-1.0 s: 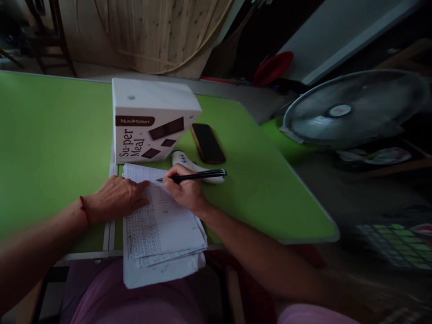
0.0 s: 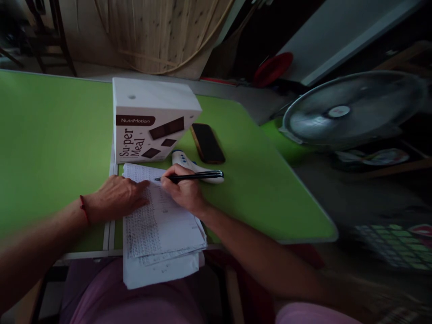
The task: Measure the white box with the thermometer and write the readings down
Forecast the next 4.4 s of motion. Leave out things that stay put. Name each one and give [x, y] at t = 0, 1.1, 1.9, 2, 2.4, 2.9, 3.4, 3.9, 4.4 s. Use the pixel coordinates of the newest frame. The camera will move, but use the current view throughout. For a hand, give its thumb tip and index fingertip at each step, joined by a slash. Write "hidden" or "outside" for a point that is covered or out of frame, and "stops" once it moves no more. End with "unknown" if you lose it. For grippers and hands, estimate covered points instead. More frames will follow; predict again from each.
white Super Meal box: [152, 121] [148, 122] [154, 129] [156, 137] [156, 140] [159, 141] stops
white and blue infrared thermometer: [193, 167] [184, 165] [220, 139] [232, 138] [209, 158] [204, 159] [204, 159] [204, 160] [211, 160]
black pen: [190, 176] [165, 216] stops
left hand: [143, 198]/[146, 188] [132, 158]/[124, 126] [134, 155]/[131, 147] [137, 162]/[133, 149] [142, 174]/[138, 159] [142, 174]/[141, 157] [142, 175]/[143, 154] stops
right hand: [162, 177]/[165, 181] [191, 178]/[185, 163] [202, 146]/[206, 144] [209, 148]/[207, 141] [186, 179]/[182, 174] [174, 173]/[170, 168] [174, 172]/[169, 170] stops

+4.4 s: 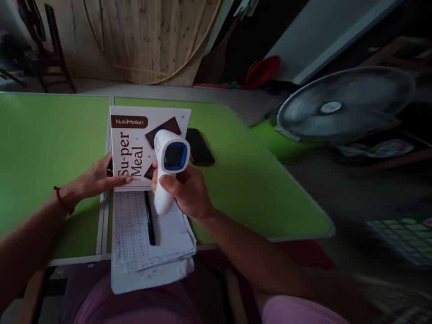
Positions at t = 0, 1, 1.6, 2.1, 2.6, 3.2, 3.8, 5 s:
white Super Meal box: [149, 148] [126, 125] [134, 132] stops
white and blue infrared thermometer: [169, 166] [169, 157] [171, 167] [172, 170] stops
black pen: [149, 218] [149, 218] [149, 218] [149, 218] [192, 183] [176, 185] stops
left hand: [134, 181]/[134, 162] [123, 161]/[115, 146] [123, 162]/[115, 143] [115, 156]/[99, 139] [146, 207]/[140, 202] [142, 219]/[143, 199] stops
right hand: [155, 176]/[156, 175] [164, 174]/[168, 162] [174, 176]/[174, 171] [154, 190]/[144, 195] [166, 175]/[165, 178] [153, 186]/[157, 189] stops

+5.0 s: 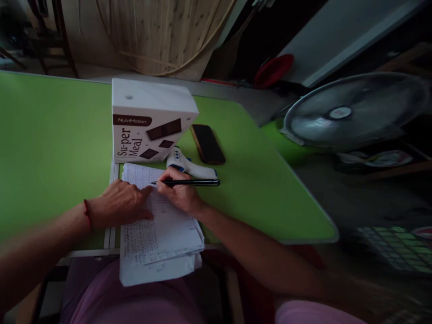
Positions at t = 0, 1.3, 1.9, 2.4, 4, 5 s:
white and blue infrared thermometer: [188, 167] [188, 167] [188, 167] [188, 167] [188, 167] [175, 142]
black pen: [187, 182] [188, 181] [190, 180] [192, 180] [172, 209] [172, 209]
left hand: [147, 211]/[146, 193] [145, 211]/[147, 193] [146, 211]/[146, 194] [146, 211]/[147, 194] [131, 155]/[125, 131] [135, 150]/[129, 146]
right hand: [158, 183]/[161, 186] [159, 181]/[163, 185] [161, 180]/[165, 184] [162, 179]/[166, 185] [169, 177]/[155, 177] [161, 150]/[158, 144]

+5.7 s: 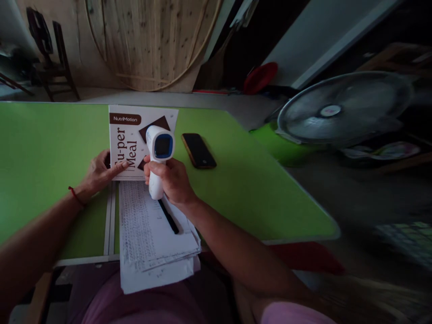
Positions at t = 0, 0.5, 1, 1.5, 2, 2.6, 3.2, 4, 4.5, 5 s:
white Super Meal box: [141, 143] [141, 143] [142, 143] [137, 139] [134, 134] [136, 139] stops
white and blue infrared thermometer: [158, 156] [158, 156] [157, 157] [167, 155] [172, 166] [171, 178] stops
black pen: [167, 213] [167, 213] [167, 213] [167, 213] [167, 213] [163, 211] [189, 190] [176, 194] stops
left hand: [130, 164]/[123, 158] [130, 165]/[124, 157] [131, 166]/[126, 158] [128, 162]/[122, 152] [125, 159]/[115, 145] [140, 175]/[133, 173] [146, 221]/[139, 200] stops
right hand: [146, 162]/[147, 165] [147, 163]/[147, 165] [147, 163]/[148, 167] [158, 163]/[160, 164] [172, 176]/[174, 166] [153, 195]/[156, 190] [162, 177]/[158, 183] [154, 190]/[156, 193] stops

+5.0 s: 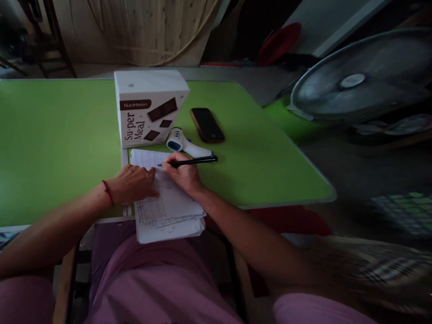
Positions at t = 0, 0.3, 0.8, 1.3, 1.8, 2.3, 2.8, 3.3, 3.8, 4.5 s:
black pen: [188, 161] [187, 162] [188, 161] [188, 162] [192, 160] [190, 161] [191, 160] [190, 161] [199, 171] [180, 176]
left hand: [156, 193]/[149, 175] [156, 193]/[150, 175] [156, 193]/[149, 175] [156, 193]/[149, 176] [156, 192]/[149, 175] [156, 193]/[149, 176] [156, 193]/[149, 176] [156, 193]/[149, 176] [156, 192]/[149, 177] [136, 140]/[120, 116]
right hand: [163, 163]/[166, 166] [162, 164]/[165, 167] [164, 164]/[166, 167] [164, 164]/[166, 167] [167, 163]/[169, 165] [167, 163]/[169, 166] [167, 162]/[169, 165] [166, 163]/[168, 166] [176, 156]/[169, 157] [182, 154]/[169, 154]

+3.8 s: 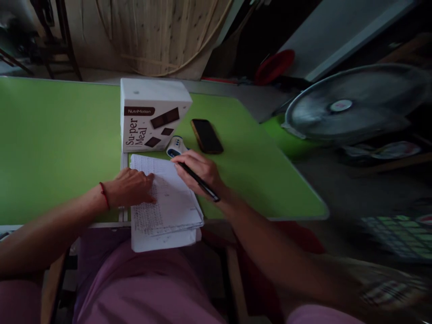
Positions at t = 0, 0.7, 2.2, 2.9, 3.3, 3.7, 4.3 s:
white and blue infrared thermometer: [180, 148] [180, 148] [173, 131] [173, 132] [173, 132] [172, 132] [176, 134]
black pen: [198, 180] [179, 184] stops
left hand: [153, 199]/[147, 182] [136, 145]/[123, 120] [139, 144]/[134, 135] [139, 145]/[133, 135] [139, 145]/[132, 136] [139, 145]/[133, 135] [133, 141]/[121, 124]
right hand: [175, 164]/[169, 165] [181, 163]/[168, 161] [164, 133]/[160, 140] [162, 135]/[160, 144] [163, 135]/[161, 144] [163, 136]/[158, 143] [166, 139]/[169, 148]

